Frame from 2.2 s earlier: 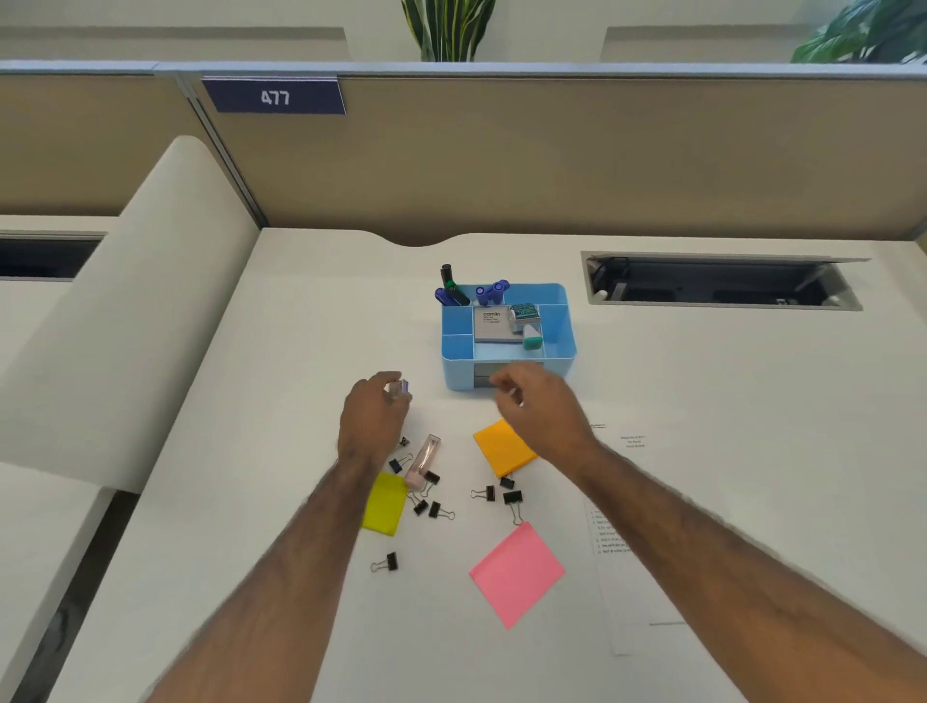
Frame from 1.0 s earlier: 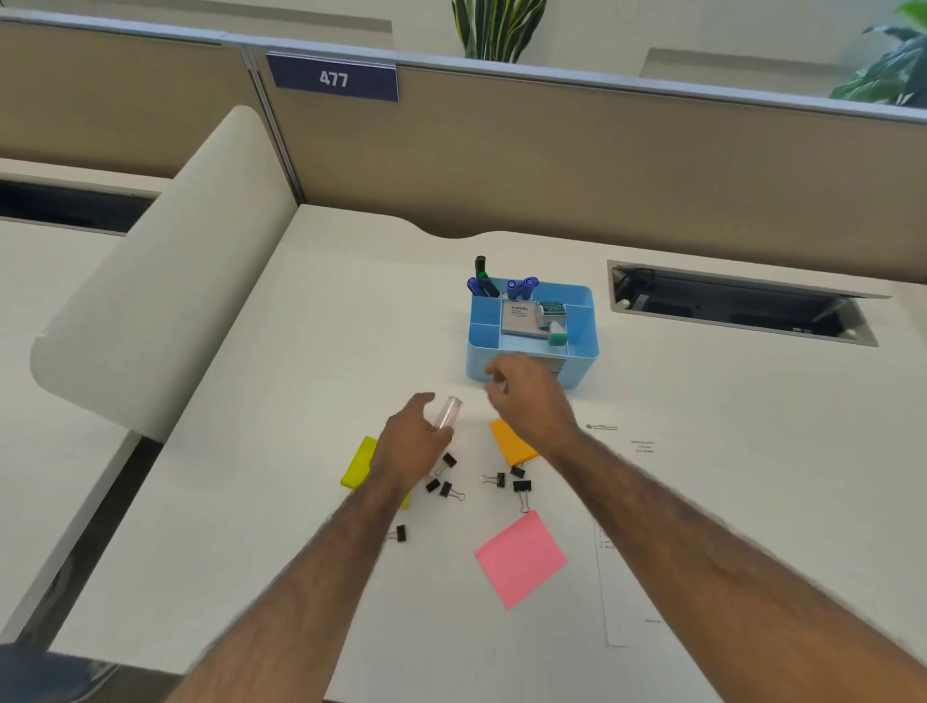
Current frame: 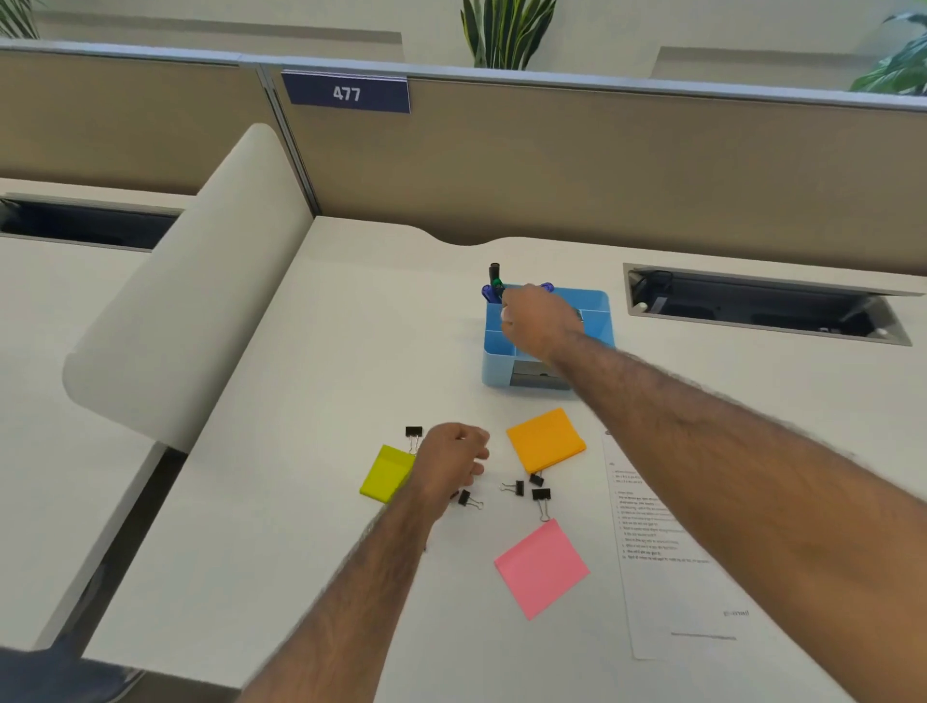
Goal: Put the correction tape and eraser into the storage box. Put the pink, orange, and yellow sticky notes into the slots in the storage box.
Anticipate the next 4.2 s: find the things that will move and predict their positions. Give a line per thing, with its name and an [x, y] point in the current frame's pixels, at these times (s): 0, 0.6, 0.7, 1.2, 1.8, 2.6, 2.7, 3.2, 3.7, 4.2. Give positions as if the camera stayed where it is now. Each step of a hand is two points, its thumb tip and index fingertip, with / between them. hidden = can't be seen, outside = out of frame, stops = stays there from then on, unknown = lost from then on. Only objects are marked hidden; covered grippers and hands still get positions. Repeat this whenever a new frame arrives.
pink sticky note pad: [542, 568] [550, 564] [546, 563] [543, 564] [643, 334] [591, 339] stops
orange sticky note pad: [546, 439] [546, 439] [546, 439] [546, 439] [561, 441] [552, 434] [559, 430] [642, 334] [608, 345] [604, 343]
yellow sticky note pad: [388, 474] [388, 474] [388, 474] [388, 474] [388, 474] [388, 474] [388, 474] [388, 474] [423, 484] [413, 481]
left hand: [481, 437]/[487, 442] [545, 588]/[502, 548] [545, 602]/[505, 555] [520, 553]/[515, 555] [550, 436]/[519, 409] [537, 439]/[517, 418] [535, 420]/[531, 420] [531, 395]/[528, 389] [439, 462]/[401, 443] [408, 488]/[371, 464]
right hand: [518, 313]/[518, 315] [564, 522]/[566, 500] [564, 558]/[568, 530] [559, 552]/[565, 520] [666, 340]/[668, 346] [632, 385]/[632, 392] [614, 406]/[617, 408] [648, 343]/[658, 351] [607, 325]/[625, 336] [615, 407]/[615, 418]

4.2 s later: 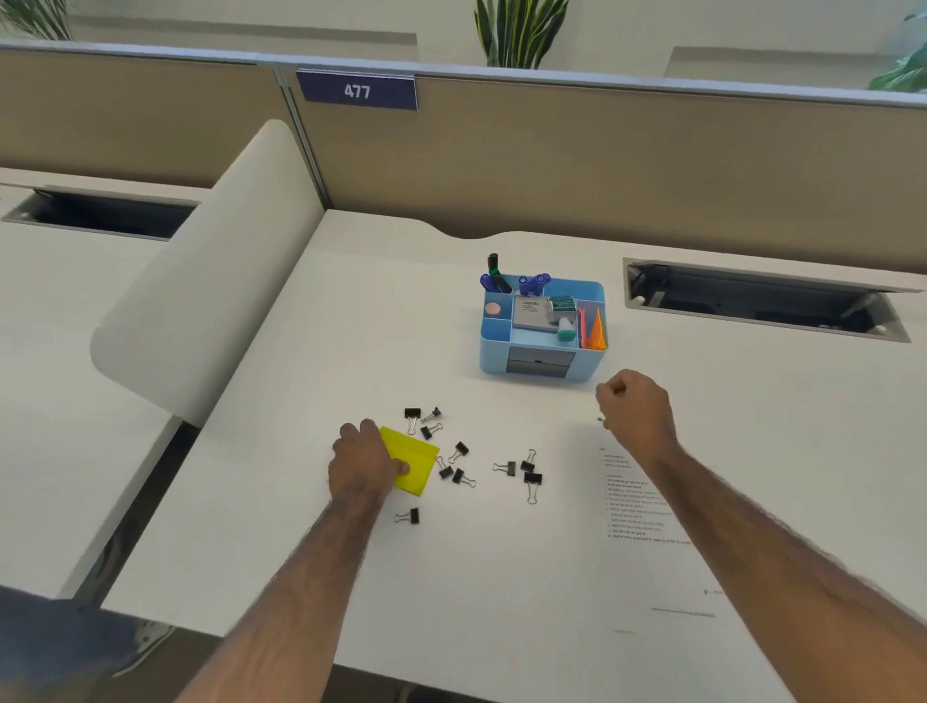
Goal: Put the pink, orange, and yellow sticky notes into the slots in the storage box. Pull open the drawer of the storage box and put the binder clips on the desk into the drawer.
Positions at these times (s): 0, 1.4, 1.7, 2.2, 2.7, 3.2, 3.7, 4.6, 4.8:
yellow sticky note pad: [410, 459] [623, 307] [601, 321] [591, 328] stops
left hand: [404, 465]/[370, 442] [527, 391]/[515, 346] [518, 388]/[510, 344] [508, 393]/[504, 345] [496, 392]/[500, 354] [502, 387]/[505, 351] [512, 391]/[510, 354] [500, 419]/[497, 385] [509, 466]/[505, 443]
right hand: [603, 391]/[603, 401] [639, 306]/[647, 309] [605, 309]/[617, 315] [570, 379]/[560, 380] [569, 363]/[551, 372] [566, 371]/[549, 376] [547, 398]/[572, 374] [565, 429]/[567, 408] [535, 479]/[543, 461]

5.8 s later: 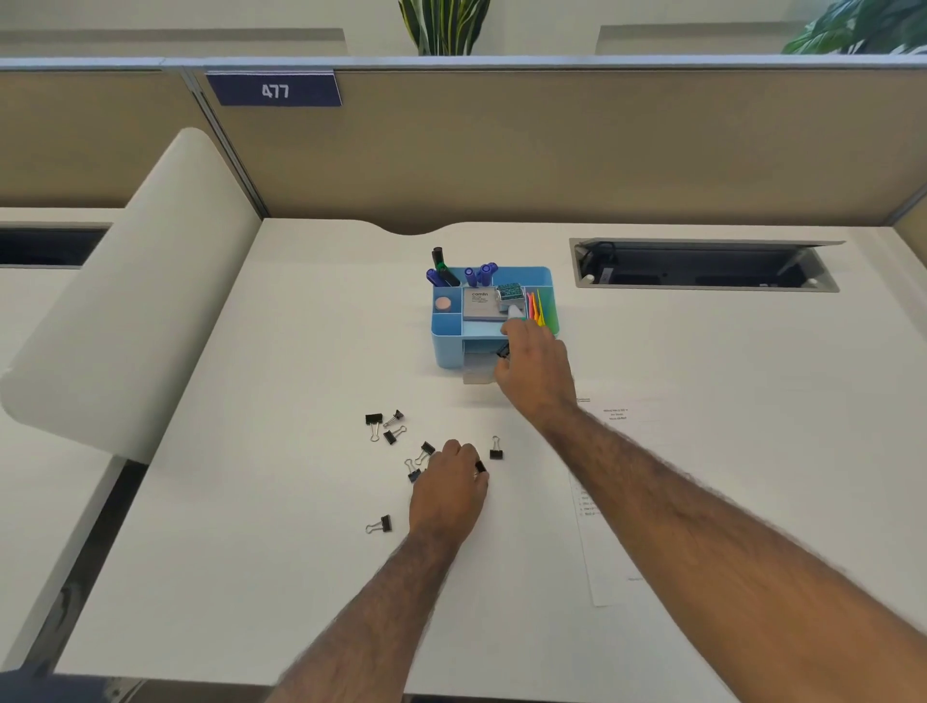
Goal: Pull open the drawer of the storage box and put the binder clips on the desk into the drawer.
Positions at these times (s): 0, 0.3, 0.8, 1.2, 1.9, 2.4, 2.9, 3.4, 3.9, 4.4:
black binder clip: [481, 467] [480, 390] [513, 366] hidden hidden hidden hidden hidden hidden hidden
black binder clip: [497, 452] [497, 452] [497, 452] [496, 455] [514, 372] hidden hidden hidden hidden hidden
black binder clip: [382, 523] [382, 523] [382, 523] [382, 523] [401, 515] [410, 496] [501, 344] hidden hidden hidden
black binder clip: [427, 449] [427, 449] [427, 449] [427, 449] [427, 449] [427, 449] [427, 449] [427, 449] [432, 456] [497, 350]
left hand: [479, 466]/[473, 463] [484, 393]/[476, 386] [465, 350]/[466, 343] [393, 495]/[376, 482] [398, 526]/[406, 509] [410, 497]/[411, 487] [501, 345]/[496, 326] [419, 493]/[411, 474] [406, 490]/[408, 481] [395, 497]/[412, 478]
right hand: [501, 357]/[505, 328] [531, 355]/[545, 327] [563, 405]/[560, 396] [489, 459]/[497, 446] [509, 373]/[508, 360] [550, 389]/[548, 381] [576, 421]/[569, 411] [487, 444]/[476, 433] [456, 449]/[443, 446] [495, 351]/[494, 338]

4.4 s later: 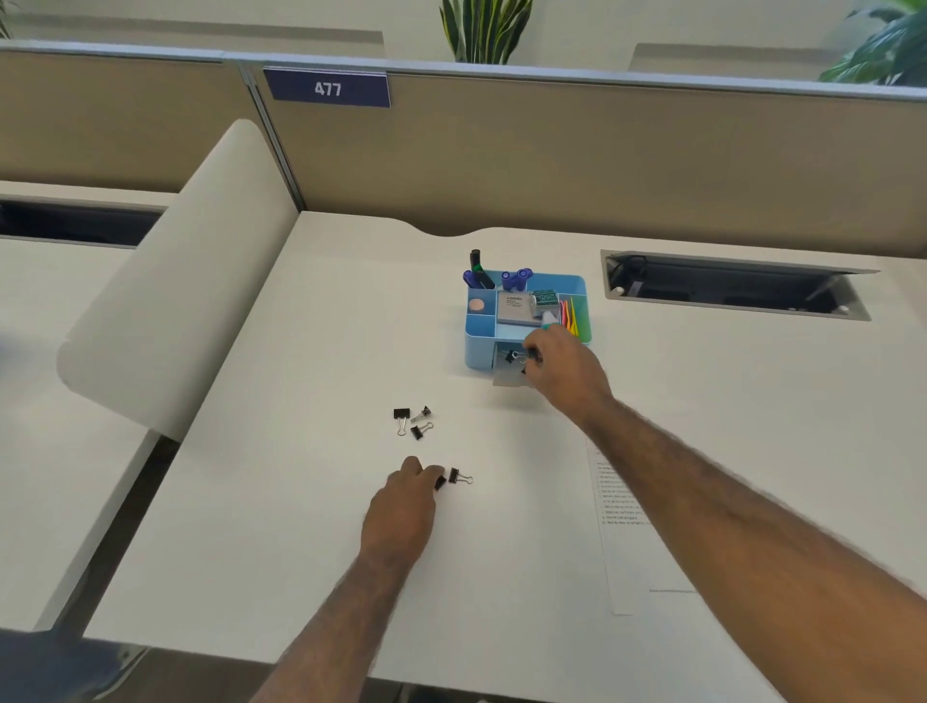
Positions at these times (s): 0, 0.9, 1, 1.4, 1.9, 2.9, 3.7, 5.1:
black binder clip: [440, 481] [457, 449] [482, 413] [515, 358] hidden hidden hidden hidden
black binder clip: [458, 475] [500, 468] [515, 470] [556, 426] [517, 358] hidden hidden hidden
black binder clip: [401, 416] [401, 416] [401, 416] [401, 416] [401, 416] [427, 418] hidden hidden
black binder clip: [419, 431] [419, 431] [419, 431] [419, 431] [419, 431] [456, 439] [537, 373] hidden
left hand: [420, 491]/[438, 474] [458, 453]/[456, 446] [487, 411]/[482, 402] [508, 370]/[502, 357] [413, 445]/[404, 435] [431, 422]/[428, 416] [430, 402]/[417, 399] [493, 381]/[480, 380]
right hand: [529, 354]/[528, 342] [509, 472]/[508, 469] [523, 474]/[524, 472] [554, 427]/[556, 420] [524, 354]/[525, 357] [474, 436]/[467, 438] [539, 377]/[535, 373] [557, 387]/[576, 387]

